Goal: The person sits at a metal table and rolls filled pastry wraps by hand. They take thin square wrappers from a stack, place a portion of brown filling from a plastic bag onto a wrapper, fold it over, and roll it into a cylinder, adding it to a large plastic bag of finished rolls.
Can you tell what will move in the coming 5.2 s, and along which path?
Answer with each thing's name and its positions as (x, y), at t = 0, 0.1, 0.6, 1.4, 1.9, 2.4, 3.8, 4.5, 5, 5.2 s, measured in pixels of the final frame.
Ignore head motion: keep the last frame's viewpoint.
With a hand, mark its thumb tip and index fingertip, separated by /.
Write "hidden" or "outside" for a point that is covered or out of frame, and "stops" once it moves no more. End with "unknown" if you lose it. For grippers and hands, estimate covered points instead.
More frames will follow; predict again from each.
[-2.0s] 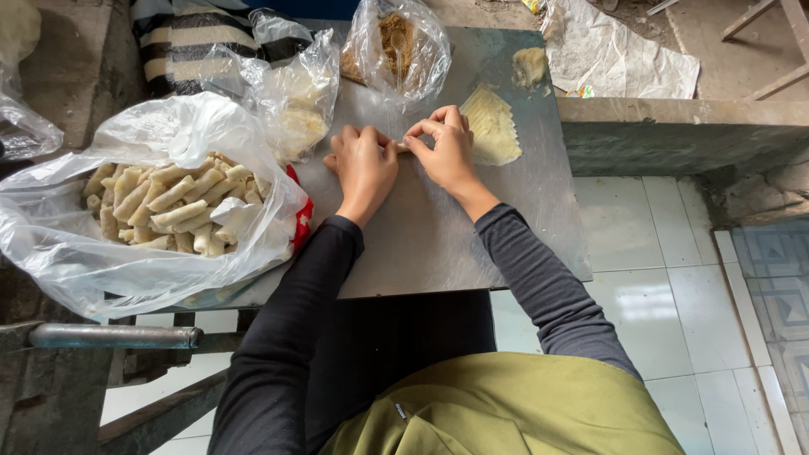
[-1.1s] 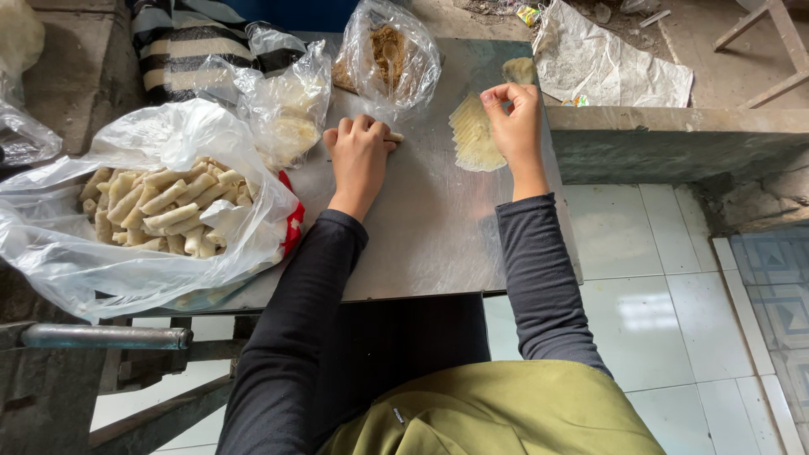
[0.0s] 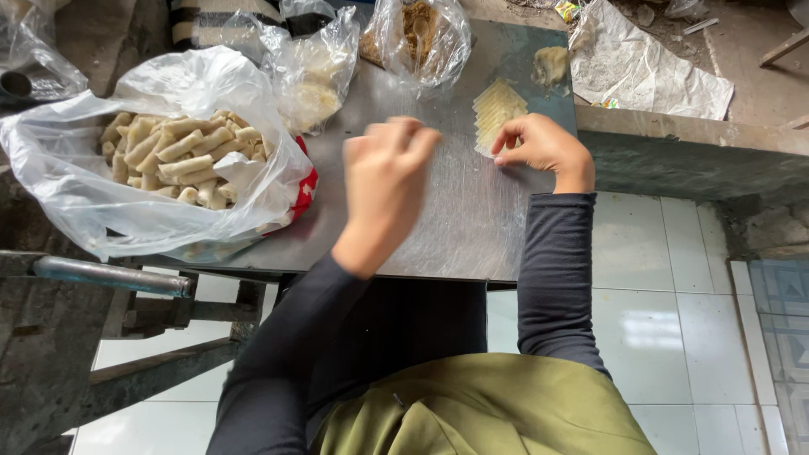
small white plastic spoon: (415, 45) (415, 45) (415, 45) (415, 45) (415, 45) (415, 45) (415, 45) (408, 49) (422, 24) (418, 13)
thin pale pastry wrapper: (496, 143) (493, 143) (494, 148) (492, 149) (495, 147) (494, 146) (418, 131) (424, 146) stops
left hand: (419, 158)/(425, 147) (457, 156)/(467, 151) (479, 158)/(472, 143) (474, 158)/(468, 151) (482, 152)/(479, 145) (478, 153)/(483, 141) (411, 121)/(410, 124) (407, 141)/(408, 129) stops
right hand: (501, 160)/(499, 150) (507, 163)/(500, 155) (507, 167)/(510, 158) (501, 165)/(512, 151) (496, 167)/(505, 150) (500, 163)/(507, 149) (436, 135)/(437, 131) (408, 84)/(413, 60) (422, 35)/(422, 22) (411, 8)/outside

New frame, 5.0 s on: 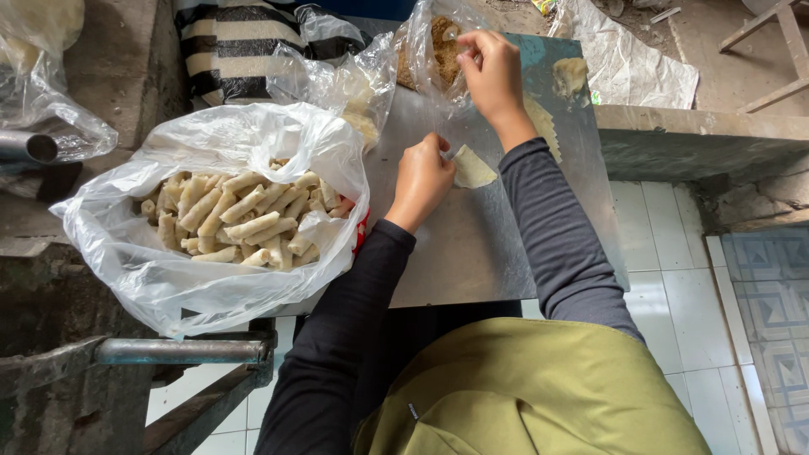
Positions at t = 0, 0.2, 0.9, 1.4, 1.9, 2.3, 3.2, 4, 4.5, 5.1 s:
small white plastic spoon: (458, 43) (456, 33) (468, 43) (478, 52) (497, 84) (487, 165) (498, 77) (444, 68) stops
left hand: (443, 159)/(442, 147) (443, 159)/(443, 147) (447, 158)/(442, 147) (444, 162)/(443, 148) (446, 163)/(441, 147) (443, 163)/(441, 147) (446, 169)/(451, 149) (465, 174)/(460, 169) (460, 179)/(458, 176) (462, 166)/(457, 158)
right hand: (456, 53)/(456, 40) (448, 28)/(451, 15) (478, 26)/(472, 32) (497, 25)/(484, 32) (544, 82)/(532, 84) (525, 166)/(511, 164) (527, 97)/(520, 81) (488, 174)/(495, 170) (472, 188)/(471, 173) (470, 163)/(475, 159)

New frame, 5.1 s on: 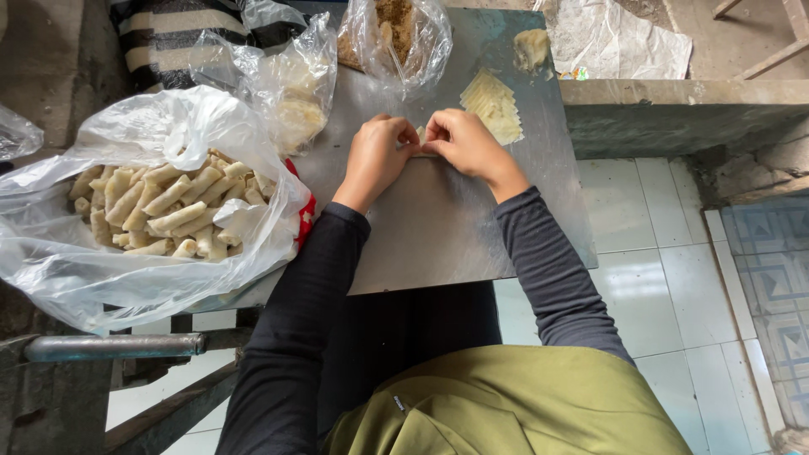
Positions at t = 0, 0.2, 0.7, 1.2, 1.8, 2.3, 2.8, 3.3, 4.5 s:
thin pale pastry wrapper: (421, 144) (422, 147) (422, 139) (420, 133) (420, 138) (420, 121) hidden hidden hidden
thin pale pastry wrapper: hidden hidden hidden hidden hidden hidden (490, 124) (484, 124) (410, 145)
thin pale pastry wrapper: hidden hidden hidden hidden hidden hidden hidden (486, 120) (458, 134)
left hand: (418, 147)/(412, 139) (419, 154)/(413, 150) (418, 141)/(412, 138) (412, 131)/(409, 129) (411, 135)/(400, 125) (429, 118)/(420, 113) (211, 171)/(195, 185) (425, 142)/(432, 128) (388, 149)/(385, 132)
right hand: (428, 144)/(433, 140) (432, 154)/(435, 148) (426, 140)/(435, 135) (427, 130)/(434, 130) (424, 134)/(434, 127) (488, 83)/(497, 84) (502, 84)/(509, 83) (481, 136)/(486, 127) (457, 127)/(459, 126)

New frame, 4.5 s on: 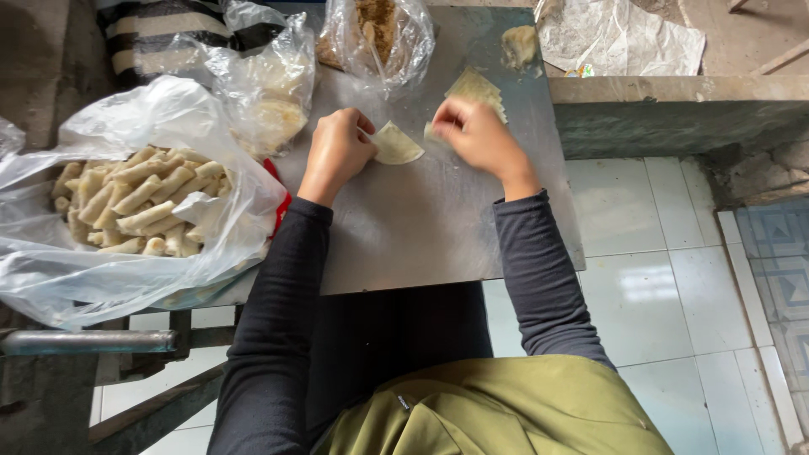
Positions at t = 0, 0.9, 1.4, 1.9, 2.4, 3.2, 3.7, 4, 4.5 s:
small white plastic spoon: (373, 45) (375, 50) (386, 41) (398, 41) (396, 150) (385, 161) (381, 32) (348, 40) (348, 40)
thin pale pastry wrapper: (394, 145) (386, 154) stops
thin pale pastry wrapper: (439, 134) (406, 145) stops
left hand: (372, 149)/(369, 132) (362, 148)/(355, 137) (351, 143)/(353, 136) (344, 141)/(349, 136) (344, 147)/(348, 137) (344, 145)/(346, 134) (379, 170)/(355, 137) (376, 161)/(356, 132) (357, 148)/(357, 137)
right hand: (440, 127)/(443, 125) (381, 72)/(394, 65) (404, 42)/(404, 39) (421, 47)/(416, 45) (433, 158)/(425, 155) (440, 182)/(419, 169) (412, 46)/(416, 31) (403, 99)/(409, 87) (400, 161)/(407, 157)

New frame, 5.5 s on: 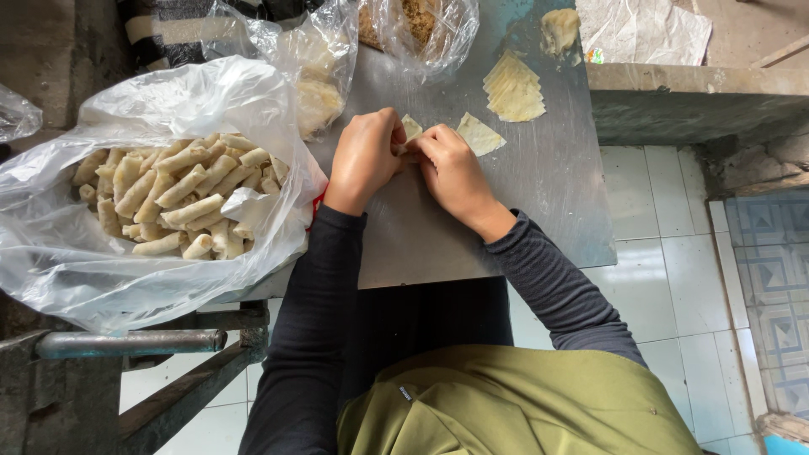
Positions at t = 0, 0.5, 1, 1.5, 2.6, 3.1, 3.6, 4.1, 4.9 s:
small white plastic spoon: (404, 25) (404, 25) (404, 25) (404, 25) (404, 25) (404, 25) (404, 25) (404, 25) (437, 17)
thin pale pastry wrapper: (408, 139) (406, 135) (407, 132) (407, 130) (410, 110) (410, 97) (193, 172) (207, 226) (207, 226)
thin pale pastry wrapper: (478, 135) (478, 135) (478, 135) (478, 135) (478, 135) (478, 135) (461, 123) (453, 137) (443, 130)
left hand: (394, 146)/(396, 137) (402, 150)/(395, 140) (400, 139)/(396, 138) (403, 131)/(399, 126) (401, 94)/(383, 86) (418, 92)/(406, 93) (216, 169)/(157, 166) (428, 143)/(403, 131) (421, 144)/(413, 138)
right hand: (422, 156)/(410, 146) (412, 142)/(411, 137) (416, 144)/(418, 137) (412, 132)/(421, 126) (418, 93)/(428, 90) (532, 29)/(495, 42) (446, 118)/(452, 111) (462, 73)/(462, 76) (434, 10)/outside

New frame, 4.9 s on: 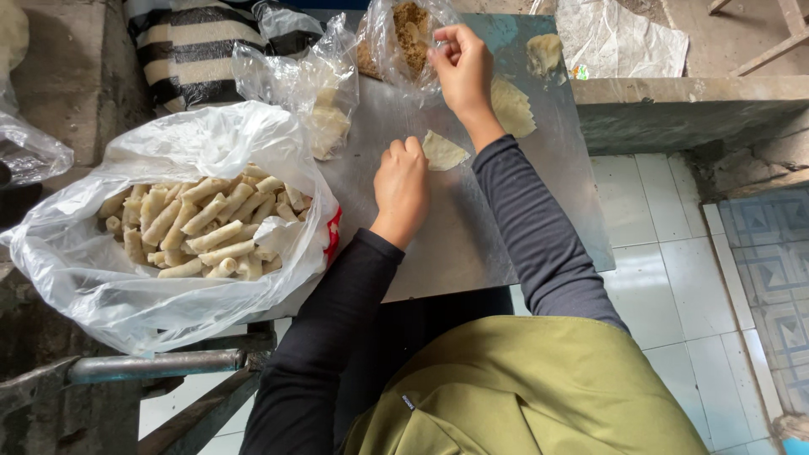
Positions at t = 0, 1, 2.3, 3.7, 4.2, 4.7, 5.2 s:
small white plastic spoon: (430, 48) (457, 41) (462, 73) (409, 53) stops
left hand: (420, 164)/(412, 158) (414, 154)/(413, 135) (418, 164)/(411, 135) (416, 154)/(414, 134) (422, 165)/(420, 155) stops
right hand: (426, 41)/(434, 30) (488, 33)/(475, 37) (487, 88)/(479, 78) (440, 159)/(441, 144) (440, 162)/(431, 153) (433, 150)/(430, 144) (437, 154)/(438, 147)

